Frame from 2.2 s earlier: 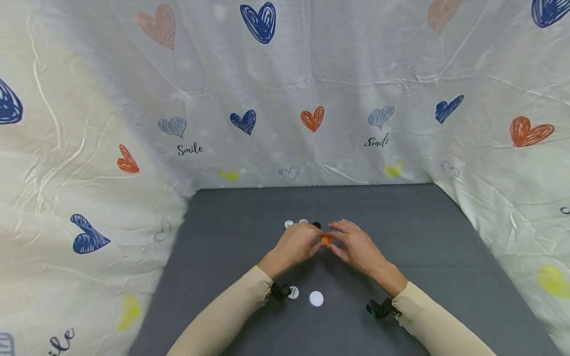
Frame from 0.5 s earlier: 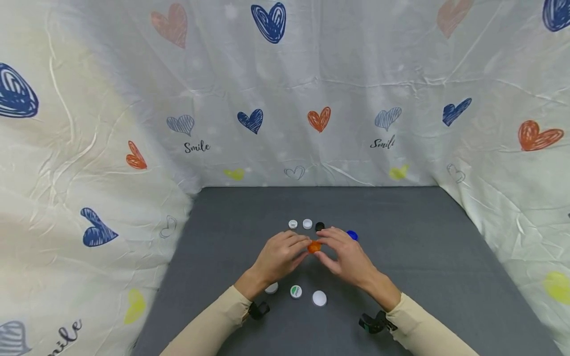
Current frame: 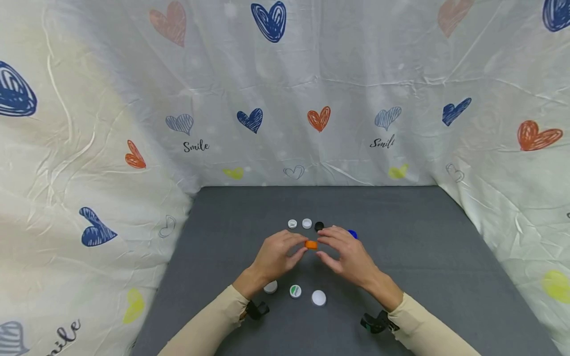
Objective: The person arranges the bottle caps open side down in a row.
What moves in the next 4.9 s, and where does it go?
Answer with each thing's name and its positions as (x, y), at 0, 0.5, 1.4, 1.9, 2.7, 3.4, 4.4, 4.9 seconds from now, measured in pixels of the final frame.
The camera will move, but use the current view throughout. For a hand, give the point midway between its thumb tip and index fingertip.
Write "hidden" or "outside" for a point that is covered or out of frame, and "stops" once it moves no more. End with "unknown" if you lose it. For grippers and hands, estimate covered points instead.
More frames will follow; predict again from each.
orange bottle cap: (311, 244) (312, 246) (315, 249) (329, 257) (342, 293) stops
left hand: (305, 246) (307, 249) (311, 250) (325, 258) (337, 294) (335, 298) (336, 247) (343, 248)
right hand: (315, 249) (313, 249) (315, 251) (330, 260) (342, 295) (341, 299) (357, 255) (358, 249)

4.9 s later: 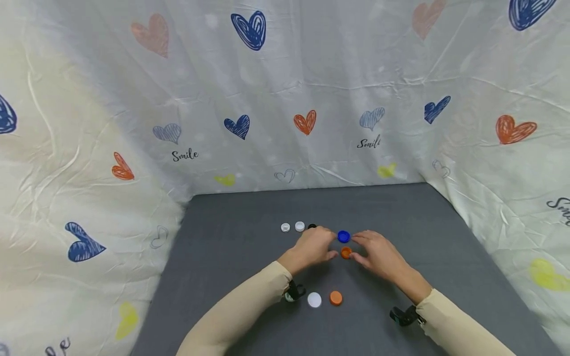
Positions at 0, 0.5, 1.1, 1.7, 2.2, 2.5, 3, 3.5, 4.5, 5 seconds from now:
orange bottle cap: (346, 253) (346, 253) (346, 253) (346, 253) (344, 251) (338, 247) (326, 244) (315, 243) (304, 246) (305, 246)
left hand: (335, 248) (338, 251) (339, 256) (339, 256) (337, 251) (334, 249) (322, 245) (312, 245) (300, 248) (301, 248)
right hand: (349, 248) (349, 250) (346, 253) (344, 254) (342, 251) (337, 248) (325, 245) (314, 245) (304, 248) (304, 247)

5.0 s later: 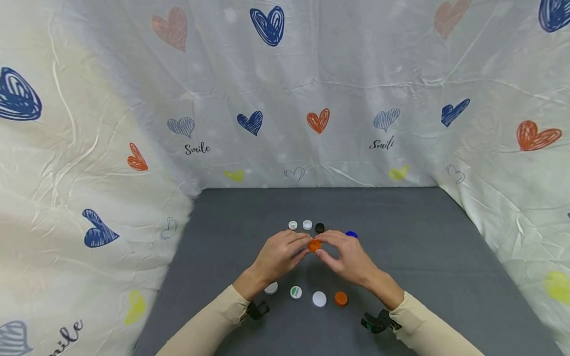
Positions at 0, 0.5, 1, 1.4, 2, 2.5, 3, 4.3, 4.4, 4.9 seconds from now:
orange bottle cap: (314, 245) (310, 241) (313, 246) (315, 246) (335, 258) (359, 285) (360, 295) stops
left hand: (309, 247) (307, 245) (308, 250) (308, 248) (331, 260) (355, 286) (353, 298) (321, 256) (315, 250) (292, 230)
right hand: (313, 246) (319, 246) (314, 248) (316, 249) (336, 261) (357, 287) (359, 298) (350, 262) (346, 256) (321, 234)

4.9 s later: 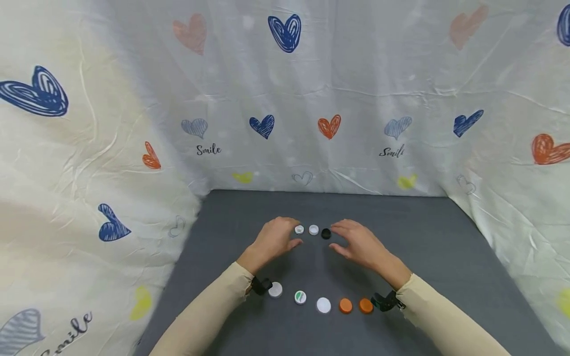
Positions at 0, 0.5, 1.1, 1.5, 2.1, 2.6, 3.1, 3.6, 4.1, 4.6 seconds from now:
small white printed bottle cap: (299, 229) (299, 229) (299, 229) (299, 229) (299, 228) (300, 227) (301, 227) (303, 232) (303, 243) (305, 250)
left hand: (299, 234) (293, 226) (293, 226) (292, 229) (294, 231) (295, 228) (296, 228) (298, 233) (298, 245) (299, 251)
right hand: (329, 239) (310, 227) (301, 225) (301, 229) (301, 232) (301, 229) (301, 229) (303, 234) (304, 246) (305, 251)

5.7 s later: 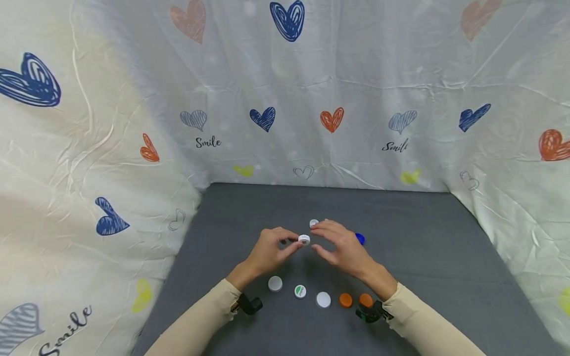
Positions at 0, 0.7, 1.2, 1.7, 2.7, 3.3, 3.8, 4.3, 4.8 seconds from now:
small white printed bottle cap: (304, 239) (307, 245) (303, 244) (284, 244) (265, 261) (266, 261) (266, 261) (266, 261) hidden
left hand: (300, 244) (301, 247) (298, 247) (280, 246) (262, 263) (258, 255) (274, 230) (295, 218) (307, 219)
right hand: (310, 241) (308, 248) (304, 247) (284, 246) (264, 262) (272, 256) (293, 232) (313, 219) (320, 221)

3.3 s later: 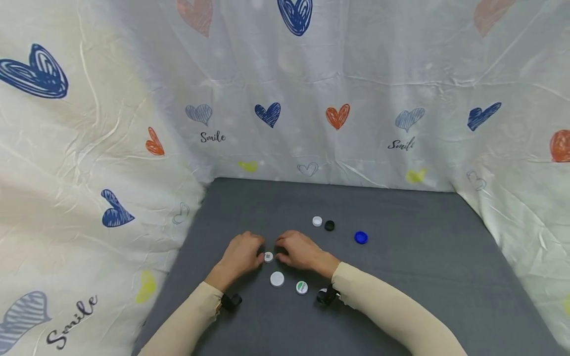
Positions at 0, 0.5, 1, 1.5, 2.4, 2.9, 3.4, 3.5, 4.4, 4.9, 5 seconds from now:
small white bottle cap: (317, 221) (317, 221) (317, 221) (317, 221) (319, 221) (319, 218) (318, 215) (319, 214) (317, 227) (314, 239) (313, 240)
left hand: (261, 251) (277, 226) (298, 215) (311, 217) (313, 223) (314, 219) (315, 214) (315, 214) (312, 228) (309, 240) (308, 242)
right hand: (274, 252) (296, 229) (317, 216) (323, 219) (319, 224) (318, 221) (318, 215) (318, 215) (316, 229) (313, 241) (312, 242)

